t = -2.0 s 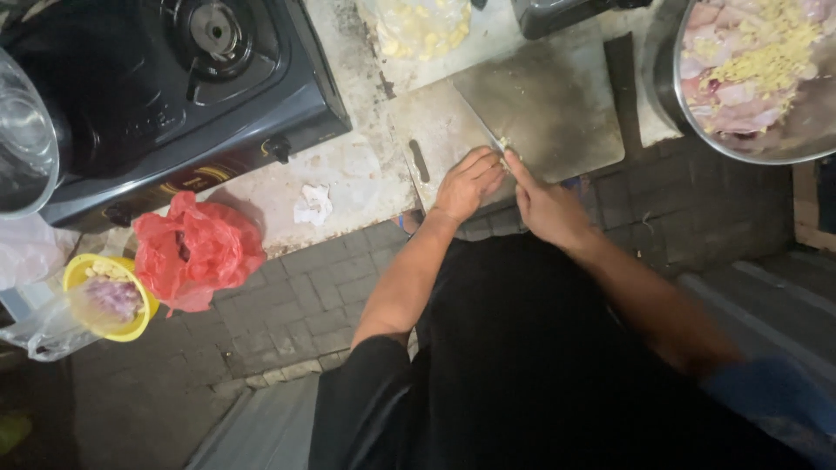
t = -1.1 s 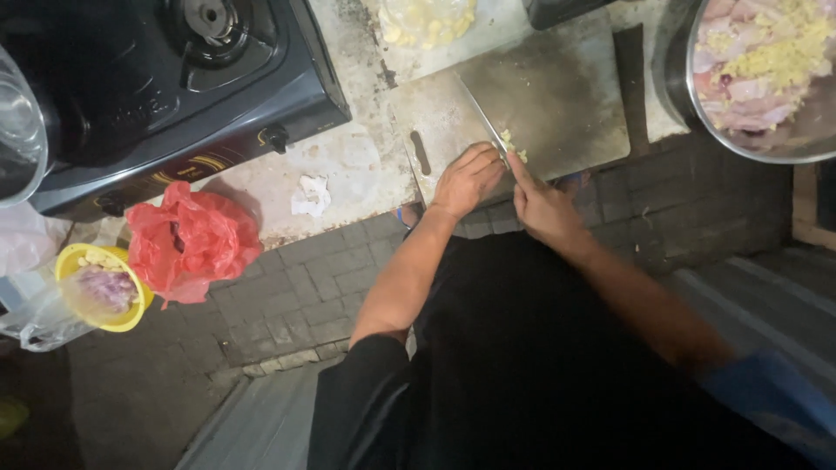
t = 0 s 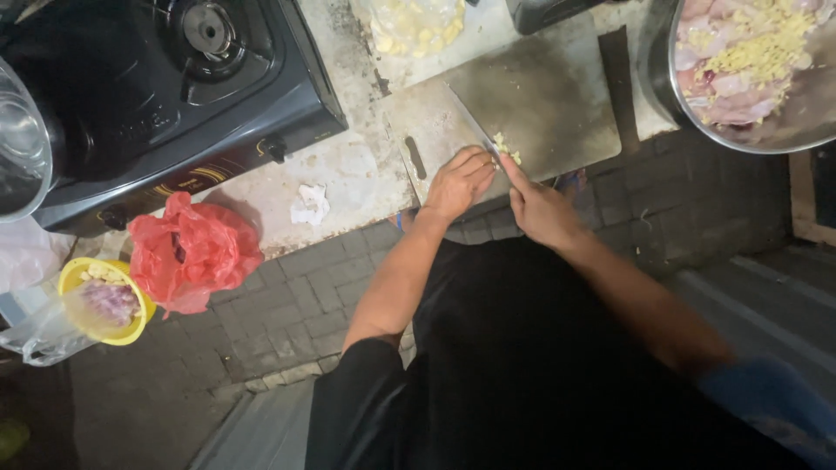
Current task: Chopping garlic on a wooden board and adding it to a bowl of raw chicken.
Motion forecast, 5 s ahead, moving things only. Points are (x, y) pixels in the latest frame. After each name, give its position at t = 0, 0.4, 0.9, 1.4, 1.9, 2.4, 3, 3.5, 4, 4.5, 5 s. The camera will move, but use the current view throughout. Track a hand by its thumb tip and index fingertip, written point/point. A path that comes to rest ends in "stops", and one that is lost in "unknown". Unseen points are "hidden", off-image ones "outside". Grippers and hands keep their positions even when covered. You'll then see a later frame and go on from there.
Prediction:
kitchen knife: (481, 133) (479, 133) (478, 136) (477, 138) (479, 141) (498, 138) (486, 130) (481, 131) stops
left hand: (496, 170)/(496, 167) (494, 170)/(494, 168) (491, 172)/(490, 172) (486, 175)/(486, 176) (488, 176)/(487, 176) (504, 159)/(504, 149) (495, 160)/(496, 159) (494, 162)/(492, 164) (490, 162)/(491, 153) (496, 154)/(494, 155) (494, 158)/(491, 160)
right hand: (516, 197)/(506, 162) (514, 200)/(504, 165) (506, 200)/(499, 160) (502, 204)/(493, 164) (505, 202)/(495, 162) (547, 189)/(523, 153) (517, 191)/(505, 154) (508, 189)/(496, 153) (523, 180)/(504, 144) (520, 191)/(506, 152) (509, 183)/(498, 147)

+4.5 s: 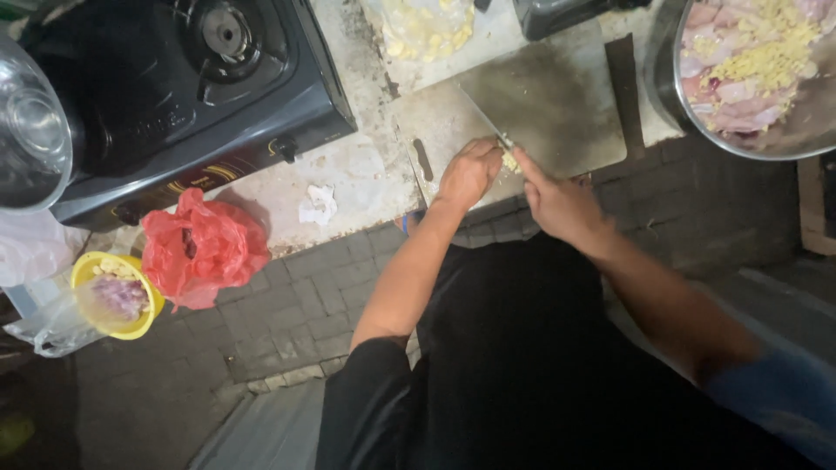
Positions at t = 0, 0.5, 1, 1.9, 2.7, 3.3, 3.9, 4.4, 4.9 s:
right hand: (527, 192)/(513, 153) (516, 184)/(506, 149) (507, 193)/(499, 156) (524, 182)/(511, 148) (512, 188)/(504, 150) (549, 176)/(529, 144) (523, 188)/(514, 152) (511, 188)/(504, 153) (527, 178)/(515, 138)

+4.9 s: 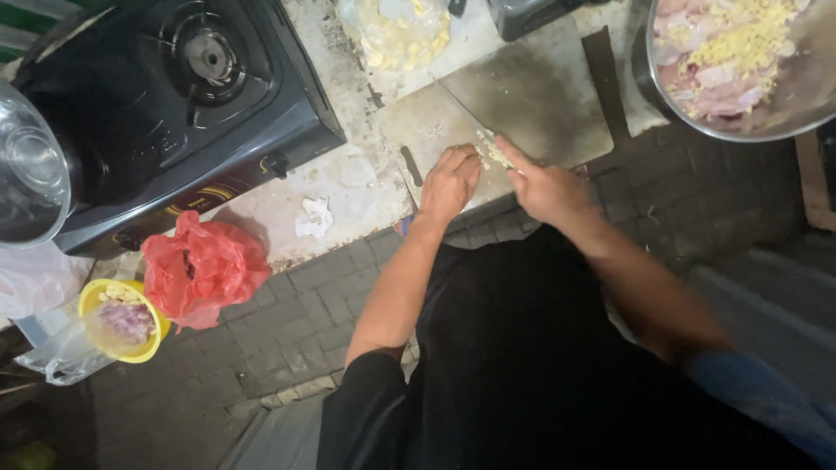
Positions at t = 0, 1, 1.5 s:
right hand: (512, 176)/(498, 138) (502, 186)/(494, 149) (493, 190)/(488, 149)

